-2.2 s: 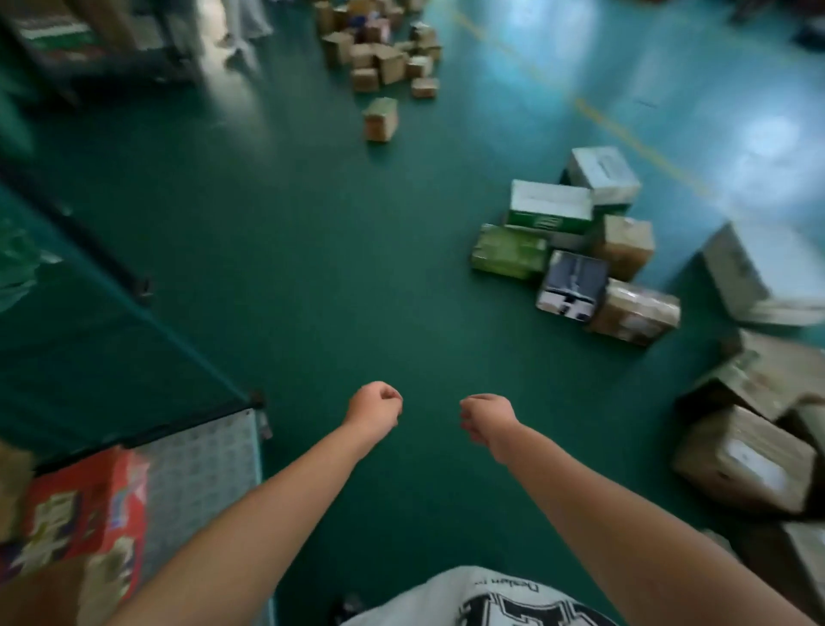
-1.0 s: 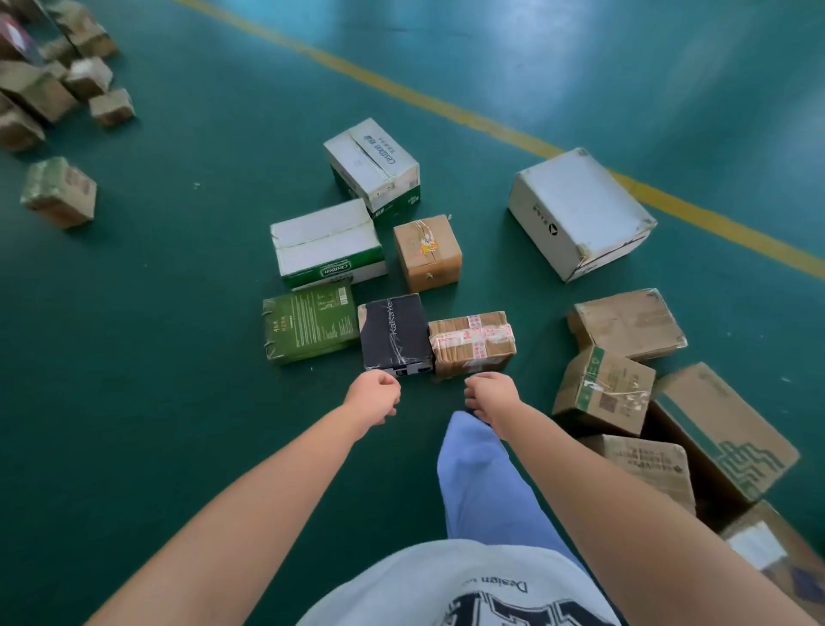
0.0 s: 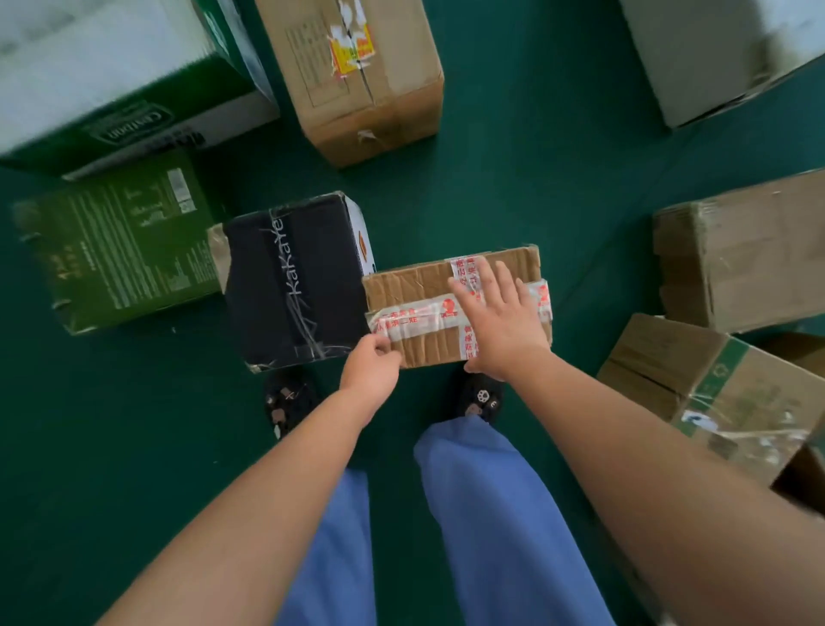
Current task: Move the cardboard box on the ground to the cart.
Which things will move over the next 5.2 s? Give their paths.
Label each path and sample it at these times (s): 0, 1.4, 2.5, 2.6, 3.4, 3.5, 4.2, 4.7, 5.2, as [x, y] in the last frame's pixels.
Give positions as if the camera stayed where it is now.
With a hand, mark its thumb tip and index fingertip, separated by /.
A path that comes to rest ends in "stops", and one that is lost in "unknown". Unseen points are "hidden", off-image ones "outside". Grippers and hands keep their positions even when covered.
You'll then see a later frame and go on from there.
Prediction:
brown box with red-and-white tape: [456, 307] [425, 270] [396, 282] [405, 287] [396, 284] stops
black and white KaKaYe toast box: [294, 281] [294, 281] [307, 287] [314, 287] [302, 287] [306, 283] [305, 307] [324, 295] [335, 296]
left hand: [392, 355]/[391, 344] [314, 318]/[311, 311] [259, 311]/[222, 314] [262, 311]/[232, 312] [278, 306]/[225, 305] [277, 304]/[228, 304] [194, 279]/[199, 307] [187, 272]/[228, 293] [213, 273]/[212, 282]
right hand: [466, 358]/[452, 270] [382, 283]/[454, 215] [363, 293]/[434, 237] [372, 299]/[446, 246] [336, 306]/[359, 265] [336, 302]/[376, 267] [340, 291]/[374, 292] [369, 286]/[398, 290] [390, 305]/[418, 316]

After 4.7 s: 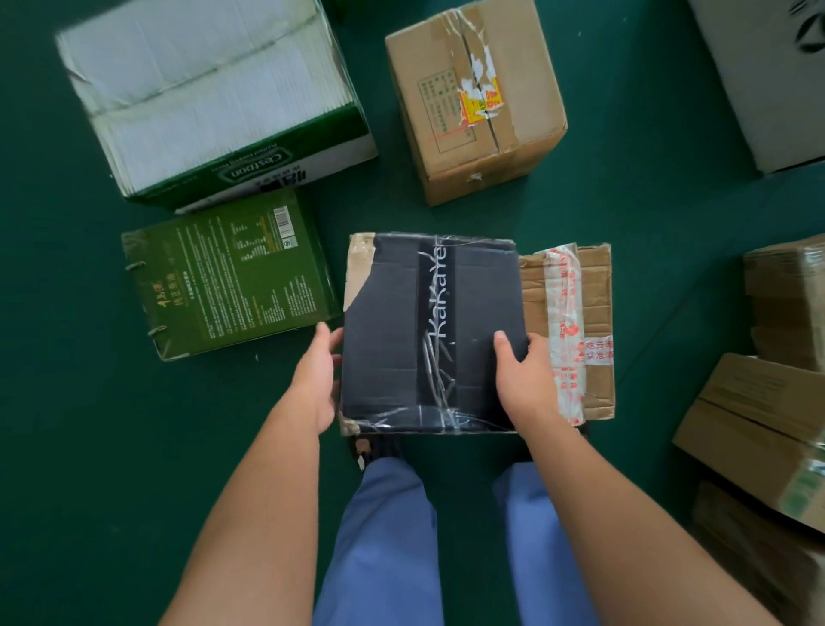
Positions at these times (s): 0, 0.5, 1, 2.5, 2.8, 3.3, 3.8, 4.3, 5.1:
brown box with red-and-white tape: [567, 333] [567, 333] [567, 333] [571, 326] [556, 359] hidden hidden hidden outside
black and white KaKaYe toast box: [433, 333] [445, 334] [429, 345] [430, 308] [399, 322] outside hidden hidden outside
left hand: [327, 312]/[352, 332] [382, 320]/[333, 319] [405, 364]/[345, 334] [487, 342]/[396, 298] [460, 356]/[360, 296] outside unknown
right hand: [500, 329]/[517, 331] [517, 348]/[534, 358] [499, 344]/[535, 366] [509, 334]/[594, 308] [486, 359]/[573, 316] outside/[426, 449] unknown

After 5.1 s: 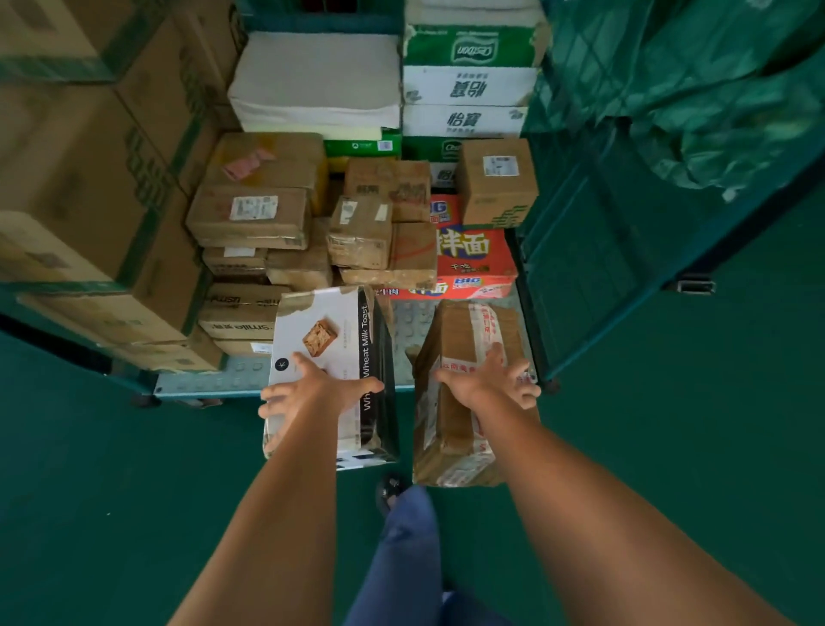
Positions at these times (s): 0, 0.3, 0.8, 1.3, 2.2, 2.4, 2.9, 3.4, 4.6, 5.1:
brown box with red-and-white tape: [472, 392] [446, 330] [435, 311] [450, 313] [453, 331] [450, 340] [459, 354] stops
black and white KaKaYe toast box: [331, 377] [328, 351] [341, 340] [338, 316] [348, 322] [347, 322] [344, 307] [416, 241] [495, 246] [500, 238]
left hand: [382, 381]/[293, 349] [370, 334]/[294, 318] [386, 300]/[314, 302] [386, 281]/[318, 279] [395, 289]/[329, 286] [396, 290]/[329, 287] [368, 255]/[303, 276] [418, 187]/[390, 211] [470, 249]/[456, 228] [454, 249]/[452, 253]
right hand: [434, 367]/[497, 340] [411, 314]/[463, 289] [408, 301]/[446, 276] [423, 311]/[454, 280] [428, 333]/[452, 300] [439, 336]/[456, 309] [402, 282]/[417, 305] [472, 212]/[490, 245] [529, 235]/[544, 230] [515, 241]/[527, 239]

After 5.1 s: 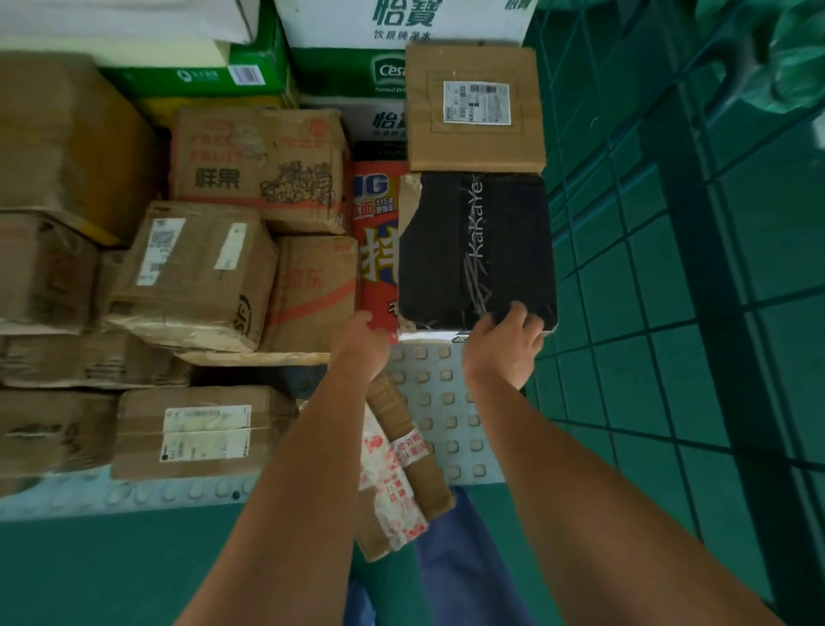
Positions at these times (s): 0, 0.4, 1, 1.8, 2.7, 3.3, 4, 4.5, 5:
brown box with red-and-white tape: [393, 467] [374, 452] [391, 473] [351, 407] [338, 470] stops
left hand: [375, 327]/[374, 324] [323, 420]/[302, 401] [339, 464]/[308, 460] [312, 423]/[281, 439] outside unknown
right hand: [492, 315]/[517, 302] [380, 431]/[414, 415] [395, 420]/[398, 422] [349, 389]/[358, 360] outside unknown

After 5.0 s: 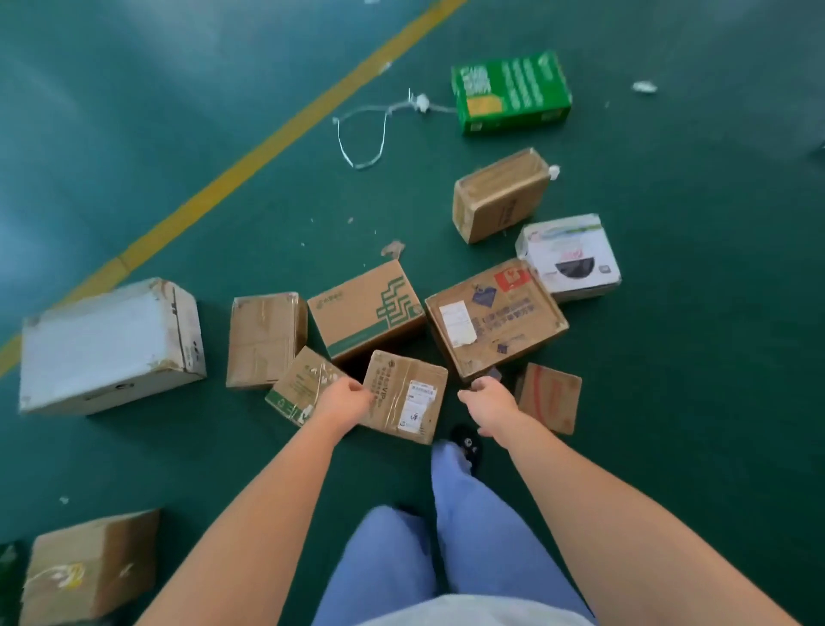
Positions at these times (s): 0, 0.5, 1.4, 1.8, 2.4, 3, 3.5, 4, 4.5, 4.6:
brown VIP box with white shipping label: [402, 396] [404, 402] [418, 373] [505, 373] outside hidden hidden hidden hidden hidden
left hand: [366, 395]/[367, 394] [392, 386]/[376, 372] [402, 337]/[375, 323] [519, 335]/[482, 292] outside unknown
right hand: [462, 393]/[473, 384] [427, 386]/[453, 383] [433, 355]/[477, 368] [558, 374]/[615, 406] outside unknown

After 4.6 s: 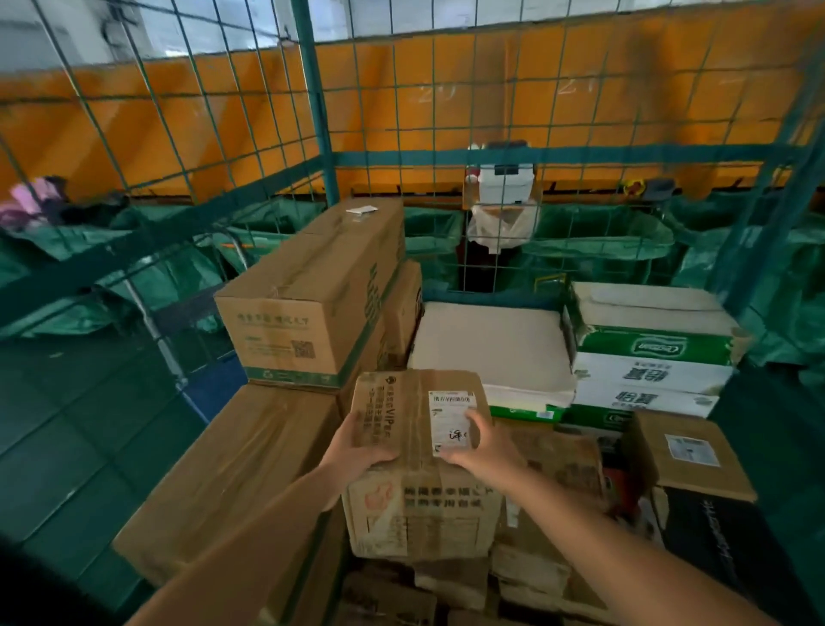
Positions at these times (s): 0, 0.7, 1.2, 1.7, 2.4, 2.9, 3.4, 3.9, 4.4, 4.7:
brown VIP box with white shipping label: [420, 462] [414, 397] [507, 397] [628, 412] [570, 418] [538, 417] [536, 421] [537, 434] stops
left hand: [403, 456]/[361, 412] [388, 425]/[384, 370] [483, 423]/[478, 372] [618, 432]/[597, 385] [564, 455]/[538, 407] [526, 445]/[503, 402] [512, 449]/[503, 405] [485, 388]/[493, 389] [378, 497]/[388, 500] outside
right hand: [438, 452]/[466, 409] [420, 418]/[450, 372] [516, 420]/[546, 380] [646, 438]/[668, 399] [590, 450]/[601, 409] [557, 446]/[570, 405] [554, 449]/[571, 410] [556, 386]/[563, 379] [443, 435]/[446, 432] [311, 597]/[319, 588]

